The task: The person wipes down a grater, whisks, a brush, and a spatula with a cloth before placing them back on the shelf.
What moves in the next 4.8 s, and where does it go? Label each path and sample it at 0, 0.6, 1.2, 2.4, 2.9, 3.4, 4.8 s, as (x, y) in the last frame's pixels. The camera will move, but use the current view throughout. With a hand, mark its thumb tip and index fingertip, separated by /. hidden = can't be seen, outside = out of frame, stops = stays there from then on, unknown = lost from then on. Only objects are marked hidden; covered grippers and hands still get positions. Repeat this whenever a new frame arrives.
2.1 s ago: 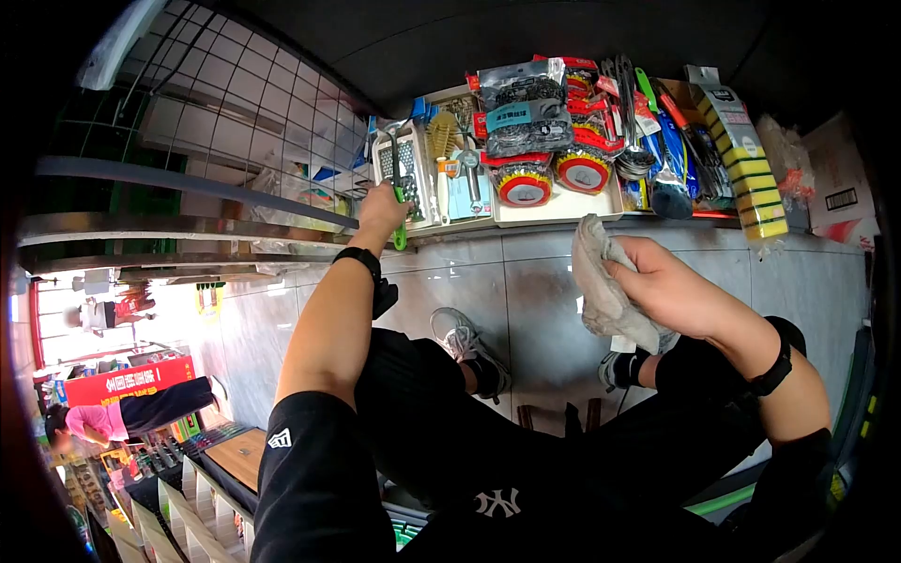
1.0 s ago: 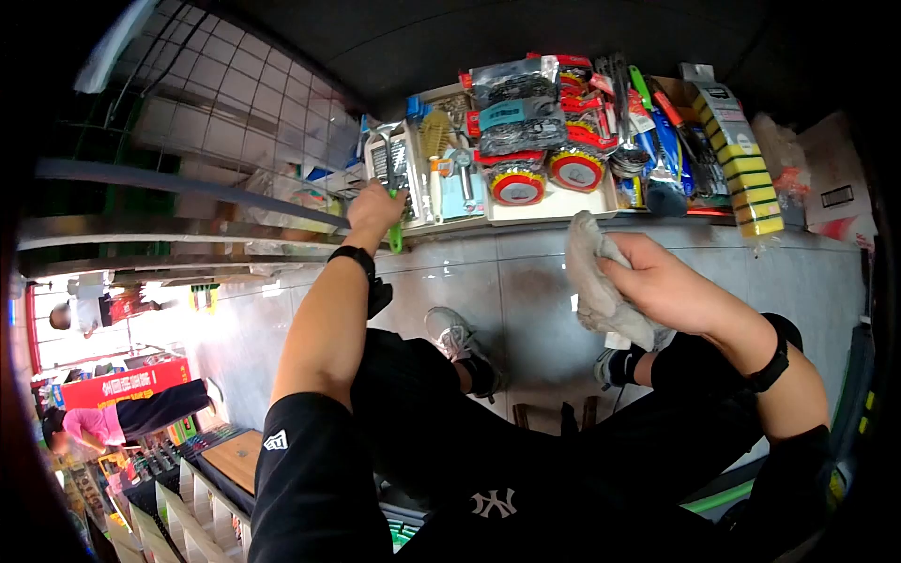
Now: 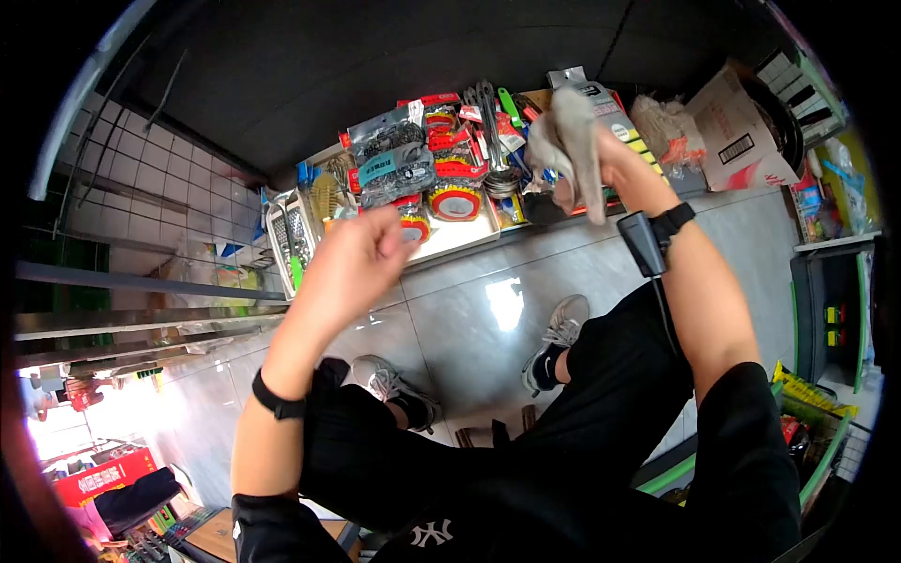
gray cleaning cloth: (569, 148) (534, 189) (531, 188) (567, 215) (613, 136) (469, 224) (412, 133)
steel spatula with green handle: (518, 127) (518, 127) (508, 133) (512, 150) (512, 73) (381, 323) (365, 296)
left hand: (408, 248)/(374, 252) (425, 265)/(410, 264) (418, 273)/(405, 271) (411, 296)/(395, 291) (394, 266)/(385, 243) (407, 306)/(407, 310) (413, 295)/(425, 309)
right hand: (545, 123)/(543, 148) (513, 174)/(529, 175) (509, 167)/(528, 171) (547, 195)/(559, 196) (602, 118)/(604, 122) (498, 233)/(496, 211) (454, 133)/(431, 96)

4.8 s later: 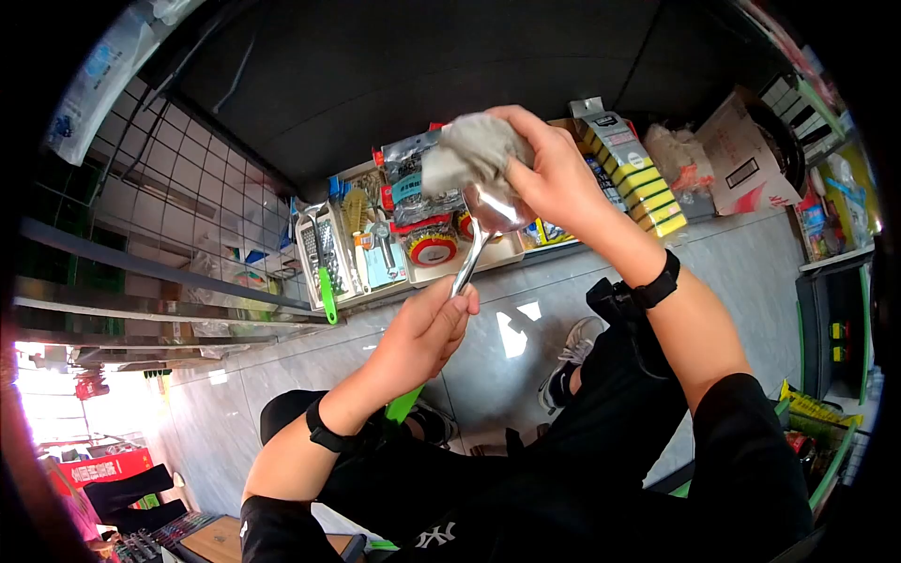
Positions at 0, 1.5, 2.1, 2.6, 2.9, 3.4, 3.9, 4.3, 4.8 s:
gray cleaning cloth: (470, 152) (560, 107) (511, 139) (481, 196) (465, 187) (568, 121) (484, 184) (575, 119) (578, 137)
steel spatula with green handle: (463, 277) (420, 267) (469, 279) (434, 241) (451, 247) (434, 261) (460, 272) (457, 276) (444, 256)
left hand: (463, 298)/(473, 313) (426, 283)/(441, 297) (480, 303)/(490, 315) (444, 261)/(452, 266) (462, 262)/(470, 267) (437, 272)/(451, 292) (461, 284)/(476, 307) (445, 278)/(466, 294) (439, 265)/(456, 272)
right hand: (507, 155)/(489, 121) (569, 103)/(568, 81) (517, 141)/(522, 129) (488, 160)/(458, 178) (451, 187)/(438, 176) (565, 109)/(554, 112) (513, 189)/(505, 145) (570, 102)/(561, 104) (571, 110)/(568, 99)

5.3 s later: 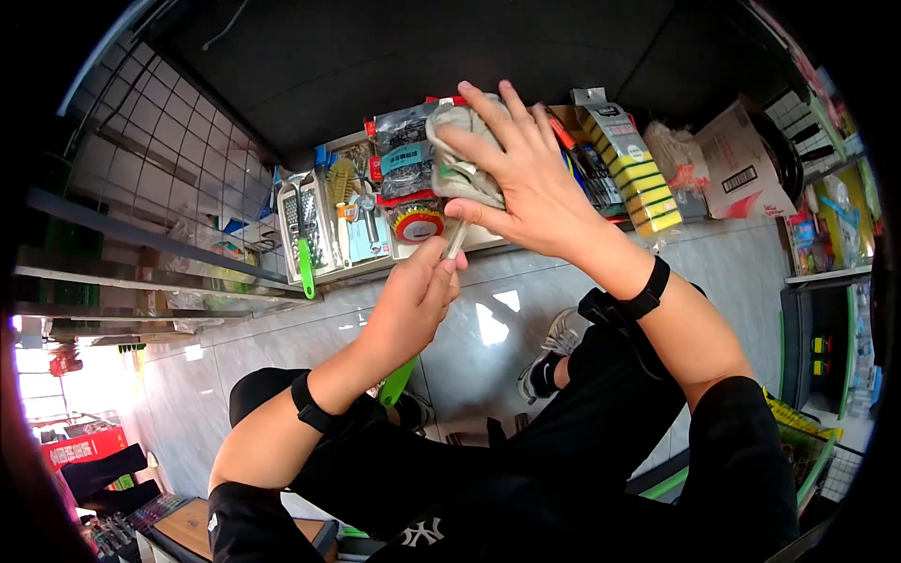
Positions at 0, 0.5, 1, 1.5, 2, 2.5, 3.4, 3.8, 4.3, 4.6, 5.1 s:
gray cleaning cloth: (465, 152) (516, 173) (598, 105) (475, 212) (505, 156) (553, 130) (538, 157) (575, 118) (502, 141) (565, 136) (501, 96)
steel spatula with green handle: (452, 251) (469, 266) (463, 251) (481, 271) (476, 247) (423, 235) (447, 242) (426, 231) (457, 249) (480, 227) (425, 201)
left hand: (455, 261)/(464, 271) (465, 283)/(467, 289) (458, 267)/(468, 281) (472, 284)/(473, 295) (469, 259)/(470, 267) (418, 251)/(435, 255) (440, 259)/(450, 275) (420, 240)/(434, 261) (457, 267)/(465, 275) (467, 290)/(464, 286) (443, 244)/(439, 251)
right hand: (452, 199)/(450, 134) (491, 106)/(499, 116) (641, 62)/(589, 64) (460, 208)/(495, 205) (476, 98)/(500, 129) (576, 81)/(529, 89) (497, 106)/(505, 125) (608, 69)/(568, 74) (487, 133)/(501, 122) (566, 62)/(558, 78) (527, 124)/(507, 87)

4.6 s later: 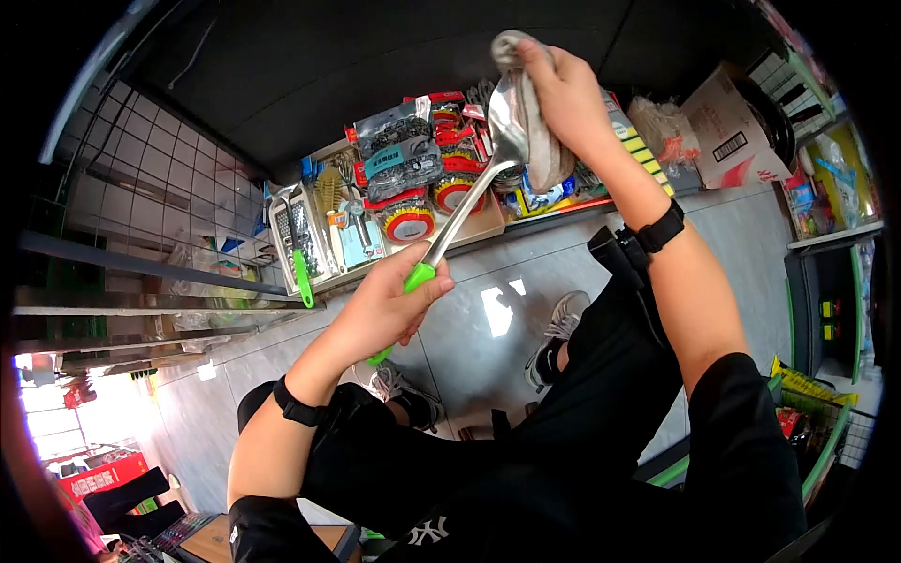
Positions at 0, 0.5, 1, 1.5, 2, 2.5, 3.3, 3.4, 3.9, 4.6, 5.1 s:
gray cleaning cloth: (535, 120) (457, 89) (416, 150) (390, 236) (436, 138) (405, 206) (476, 106) (461, 115) (390, 236) (404, 213) (519, 97)
steel spatula with green handle: (456, 221) (398, 202) (393, 218) (398, 197) (402, 206) (405, 188) (396, 198) (409, 192) (403, 182) (421, 164) (418, 189)
left hand: (449, 285)/(447, 281) (420, 242)/(418, 249) (413, 252)/(414, 258) (406, 272)/(407, 252) (419, 254)/(414, 256) (414, 253)/(411, 250) (409, 236)/(413, 215) (416, 244)/(422, 220) (405, 251)/(384, 195) (416, 256)/(415, 225) (421, 259)/(423, 239)
right hand: (525, 46)/(522, 63) (487, 113)/(461, 80) (449, 179)/(420, 164) (434, 263)/(401, 249) (471, 157)/(445, 140) (436, 222)/(415, 207) (496, 114)/(474, 86) (481, 128)/(460, 98) (414, 253)/(379, 235) (428, 223)/(398, 204) (528, 78)/(520, 61)

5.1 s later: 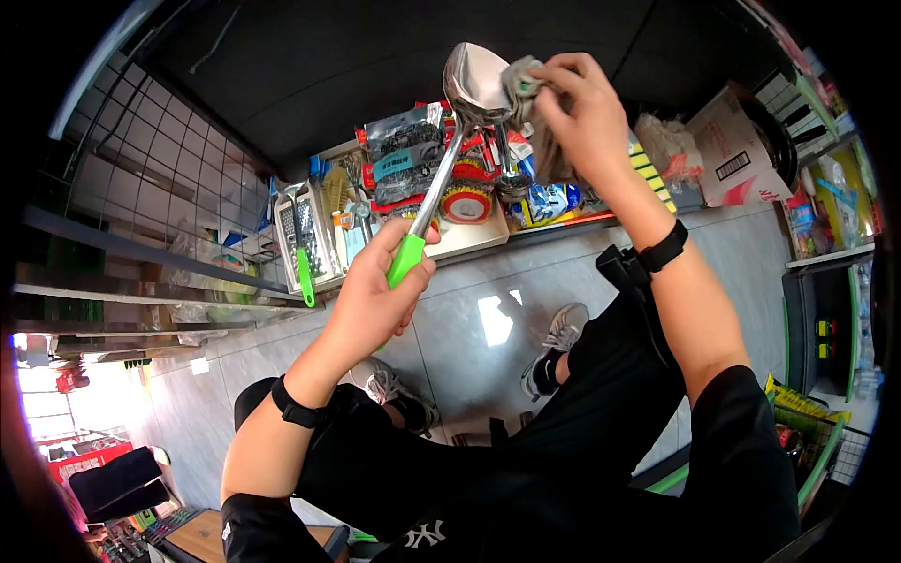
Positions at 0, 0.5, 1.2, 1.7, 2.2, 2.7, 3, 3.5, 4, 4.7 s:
gray cleaning cloth: (535, 110) (502, 119) (582, 106) (547, 110) (463, 171) (478, 253) (518, 117) (504, 119) (447, 181) (495, 196)
steel spatula with green handle: (432, 194) (440, 201) (463, 222) (444, 203) (440, 210) (422, 191) (436, 199) (440, 201) (423, 201) (371, 187)
left hand: (432, 263)/(435, 244) (439, 265)/(442, 253) (449, 279)/(461, 265) (441, 256)/(439, 228) (430, 256)/(442, 235) (420, 252)/(417, 215) (420, 255)/(418, 220) (432, 268)/(432, 228) (421, 262)/(421, 223) (404, 228)/(404, 205)
right hand: (545, 91)/(537, 74) (507, 134)/(501, 116) (602, 60)/(597, 53) (542, 91)/(542, 63) (468, 176)/(454, 154) (462, 203)/(437, 199) (516, 105)/(512, 77) (502, 119)/(498, 92) (446, 191)/(431, 164) (506, 124)/(465, 140)

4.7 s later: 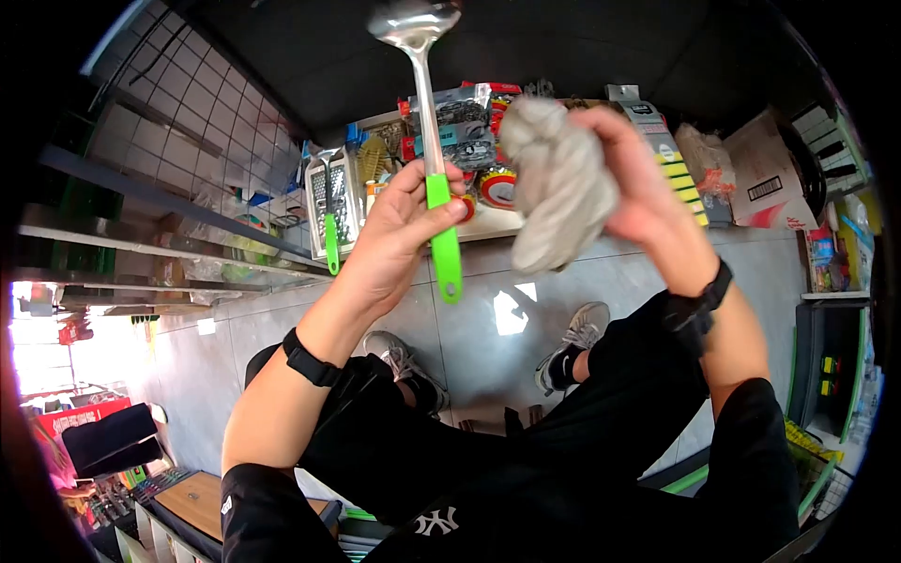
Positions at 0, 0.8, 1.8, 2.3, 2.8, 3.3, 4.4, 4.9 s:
gray cleaning cloth: (556, 180) (572, 134) (462, 189) (473, 197) (480, 226) (487, 215) (501, 233) (512, 229)
steel spatula with green handle: (432, 152) (393, 171) (395, 176) (399, 170) (411, 191) (412, 203) (394, 202) (378, 197)
left hand: (463, 198)/(463, 175) (427, 169)/(456, 188) (440, 184)/(456, 195) (335, 137)/(375, 132) (322, 131)/(364, 138) (333, 137)/(343, 164) (290, 130)/(300, 162) (287, 139)/(296, 167)
right hand: (575, 111)/(531, 120) (567, 122)/(569, 121) (485, 229)/(485, 173) (479, 239)/(486, 190) (473, 230)/(501, 228) (500, 191)/(495, 233) (501, 226)/(488, 258) (502, 242)/(509, 266)

